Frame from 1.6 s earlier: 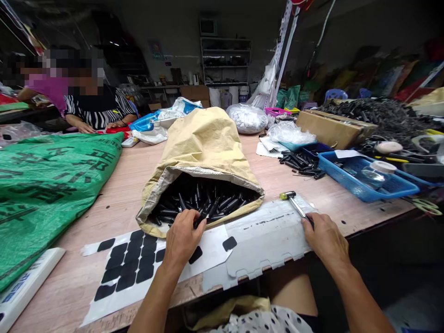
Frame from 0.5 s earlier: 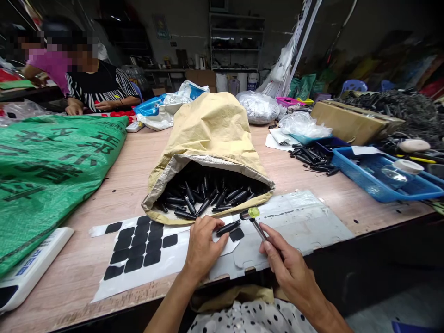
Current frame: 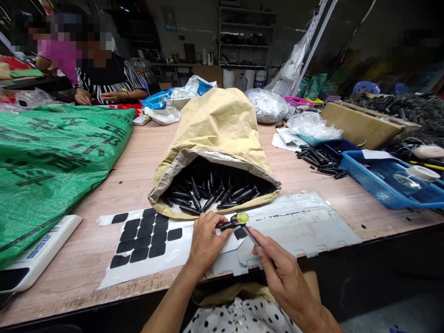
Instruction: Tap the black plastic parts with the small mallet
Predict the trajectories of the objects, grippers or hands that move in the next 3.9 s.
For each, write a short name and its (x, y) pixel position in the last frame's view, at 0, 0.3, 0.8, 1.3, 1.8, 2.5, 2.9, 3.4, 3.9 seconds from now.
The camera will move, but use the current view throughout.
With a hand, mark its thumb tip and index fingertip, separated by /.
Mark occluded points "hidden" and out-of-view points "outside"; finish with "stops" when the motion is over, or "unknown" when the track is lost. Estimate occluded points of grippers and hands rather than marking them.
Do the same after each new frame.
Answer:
small mallet with yellow-green tip: (254, 240) (244, 238) (267, 229) (299, 221) stops
black plastic part: (228, 225) (230, 224) (232, 223) (231, 222) (230, 224) (224, 223) (227, 228) (241, 298) (220, 286)
left hand: (228, 229)/(229, 224) (227, 228)/(229, 225) (227, 229)/(229, 224) (227, 227)/(229, 223) (222, 231)/(226, 223) (230, 227)/(225, 217) (234, 235)/(228, 219) (246, 308)/(252, 287) (218, 266)/(223, 271)
right hand: (260, 253)/(250, 228) (258, 253)/(243, 230) (271, 241)/(262, 218) (301, 222)/(295, 210) stops

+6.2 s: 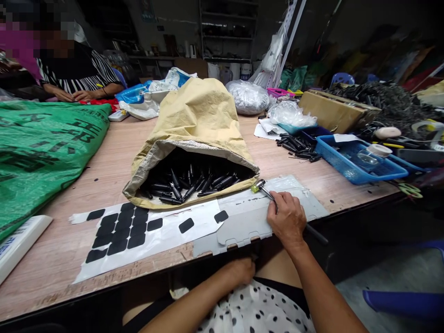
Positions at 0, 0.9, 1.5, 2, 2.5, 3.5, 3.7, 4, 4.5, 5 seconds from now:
small mallet with yellow-green tip: (276, 203) (274, 202) (275, 202) (240, 216) (224, 221) (272, 201) stops
black plastic part: hidden (166, 200) (209, 214) (210, 214) (207, 214) (207, 207) (208, 206) (228, 277) (209, 266) hidden
left hand: (262, 260)/(262, 262) (165, 203)/(173, 196) (207, 217)/(208, 213) (207, 218)/(208, 214) (206, 218)/(208, 216) (199, 204)/(198, 222) (200, 207)/(198, 223) (212, 279)/(221, 274) (209, 273)/(212, 285) (202, 259)/(212, 248)
right hand: (274, 202)/(271, 192) (273, 202)/(271, 192) (273, 200)/(271, 192) (244, 219)/(235, 207) (234, 226)/(216, 210) (271, 201)/(265, 192) stops

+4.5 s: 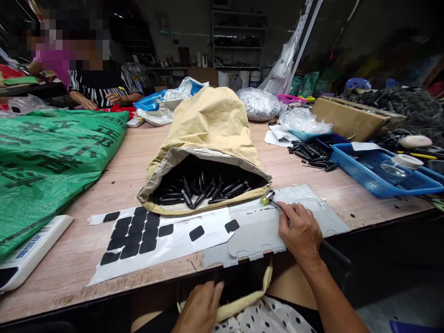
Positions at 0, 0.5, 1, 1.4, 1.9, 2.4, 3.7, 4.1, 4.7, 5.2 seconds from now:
small mallet with yellow-green tip: (287, 215) (286, 213) (285, 213) (284, 214) (246, 227) (243, 227) (278, 218) stops
black plastic part: hidden hidden (182, 201) (215, 223) (214, 225) (214, 224) (236, 285) (226, 290) hidden hidden
black plastic part: hidden hidden hidden hidden hidden hidden hidden hidden (197, 199) (221, 225)
left hand: (218, 285)/(221, 298) (213, 271)/(224, 259) (179, 203)/(185, 198) (219, 227)/(219, 221) (216, 228)/(217, 223) (216, 228)/(217, 224) (230, 287)/(237, 291) (222, 295)/(224, 290) (199, 199)/(196, 200) (222, 229)/(221, 225)
right hand: (285, 212)/(279, 202) (285, 212)/(279, 202) (284, 212)/(279, 201) (284, 212)/(279, 202) (251, 229)/(238, 214) (249, 234)/(232, 217) (275, 216)/(270, 208) (276, 216)/(270, 208) (275, 216)/(270, 208) (272, 214)/(268, 208)

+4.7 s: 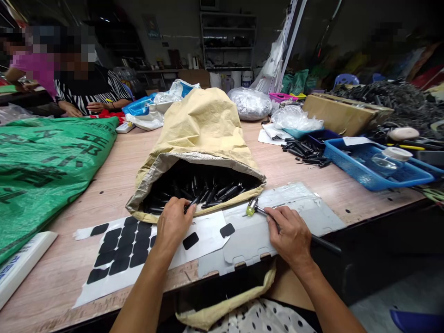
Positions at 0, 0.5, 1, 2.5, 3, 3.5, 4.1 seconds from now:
small mallet with yellow-green tip: (275, 219) (273, 219) (243, 232) (276, 218) stops
black plastic part: (191, 204) (216, 231) (214, 233) (215, 227) (240, 301) hidden hidden
left hand: (192, 204)/(190, 206) (217, 235)/(216, 231) (213, 237)/(214, 232) (211, 223)/(211, 238) (231, 304)/(237, 303) (226, 308)/(226, 299) (182, 197)/(176, 200)
right hand: (271, 217)/(266, 209) (268, 216)/(264, 209) (245, 234)/(231, 221) (271, 214)/(266, 206) stops

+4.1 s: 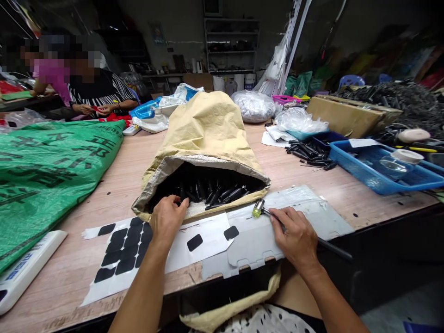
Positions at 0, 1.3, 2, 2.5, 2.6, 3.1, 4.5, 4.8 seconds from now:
small mallet with yellow-green tip: (281, 221) (281, 221) (250, 233) (246, 232) (244, 238) (285, 219) stops
black plastic part: (179, 202) (221, 222) (217, 232) (217, 232) (215, 233) (216, 230) hidden hidden
left hand: (186, 199)/(180, 201) (225, 224)/(223, 222) (219, 235)/(220, 231) (218, 234)/(219, 232) (218, 234)/(218, 231) (216, 234)/(215, 229) unknown
right hand: (275, 217)/(271, 209) (275, 217)/(271, 210) (253, 234)/(239, 220) (249, 235)/(232, 223) (249, 235)/(233, 224) (279, 215)/(274, 208) stops

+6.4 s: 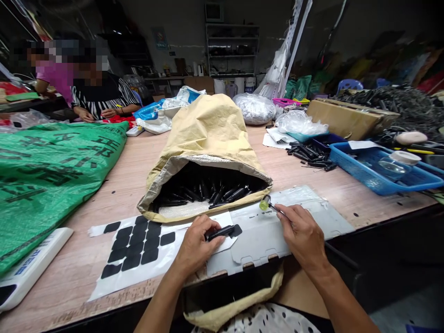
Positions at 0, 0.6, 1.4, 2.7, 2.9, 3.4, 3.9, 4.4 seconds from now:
small mallet with yellow-green tip: (287, 217) (244, 239) (286, 216) (288, 216) (289, 216) (290, 216) (289, 217) (251, 236)
black plastic part: hidden hidden hidden hidden hidden (222, 207) (224, 232) (220, 233)
left hand: (221, 236)/(221, 233) (222, 235)/(225, 235) (221, 229)/(224, 230) (237, 304)/(241, 297) (225, 223)/(226, 226) (220, 211)/(219, 208) (225, 236)/(225, 231) (223, 235)/(226, 231)
right hand: (281, 214)/(275, 206) (250, 239)/(231, 228) (280, 212)/(275, 204) (283, 211)/(279, 205) (284, 211)/(279, 205) (284, 212)/(279, 205) (283, 212)/(278, 205) (256, 238)/(240, 223)

